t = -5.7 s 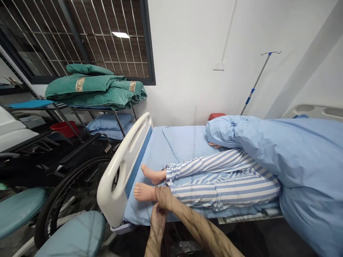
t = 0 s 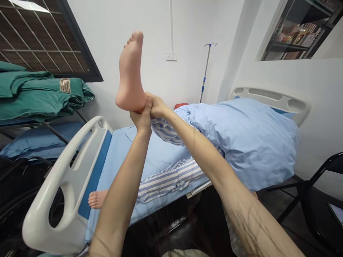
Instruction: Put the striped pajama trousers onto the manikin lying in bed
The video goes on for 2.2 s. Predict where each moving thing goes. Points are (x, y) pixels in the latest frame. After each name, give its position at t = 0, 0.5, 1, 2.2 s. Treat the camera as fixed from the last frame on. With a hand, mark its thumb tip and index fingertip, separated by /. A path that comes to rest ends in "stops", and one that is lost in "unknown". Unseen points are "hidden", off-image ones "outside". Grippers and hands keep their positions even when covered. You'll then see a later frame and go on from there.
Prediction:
manikin's right leg in striped pajamas: (162, 128) (163, 148) (162, 160) (160, 168)
manikin's left leg in striped pajamas: (169, 180) (169, 180) (169, 180) (179, 145)
left hand: (149, 99)/(143, 101) (120, 164)/(116, 168) (128, 203)/(126, 206) (139, 119)/(133, 123)
right hand: (142, 108)/(142, 103) (122, 158)/(121, 152) (129, 182)/(123, 181) (136, 132)/(138, 128)

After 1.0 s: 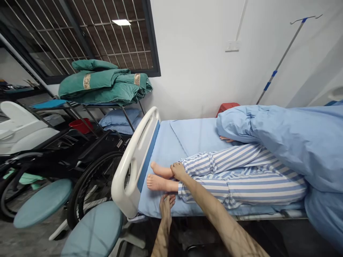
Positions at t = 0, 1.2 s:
manikin's right leg in striped pajamas: (209, 163) (225, 177)
manikin's left leg in striped pajamas: (220, 191) (272, 162)
left hand: (171, 192)/(168, 193) (219, 116)/(206, 119)
right hand: (175, 174)/(170, 170) (209, 129)/(207, 125)

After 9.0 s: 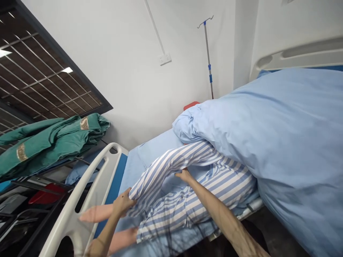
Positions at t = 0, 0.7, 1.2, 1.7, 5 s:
manikin's right leg in striped pajamas: (166, 163) (172, 144) (159, 173) (155, 165) (164, 173)
left hand: (133, 199)/(133, 191) (156, 181)/(154, 174) (115, 193)/(119, 182) (120, 193)/(122, 182) (126, 195)/(131, 185)
right hand: (177, 174)/(176, 167) (182, 170)/(185, 158) unknown

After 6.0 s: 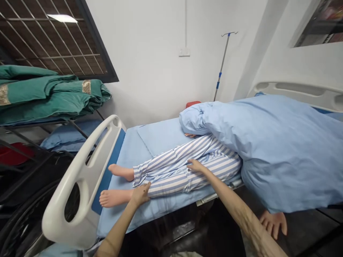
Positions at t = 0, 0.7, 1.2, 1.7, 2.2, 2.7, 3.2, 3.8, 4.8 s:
manikin's left leg in striped pajamas: (174, 183) (175, 185) (187, 169) (207, 160) (178, 176) (176, 178) (178, 176) (199, 157) (179, 177)
right hand: (189, 165)/(187, 163) (188, 197)/(191, 192) (209, 182)/(208, 177) (221, 172)/(219, 164) (200, 189)/(203, 183) (201, 192)/(206, 188) (215, 183)/(218, 182) (240, 164)/(233, 162) (221, 178)/(222, 173)

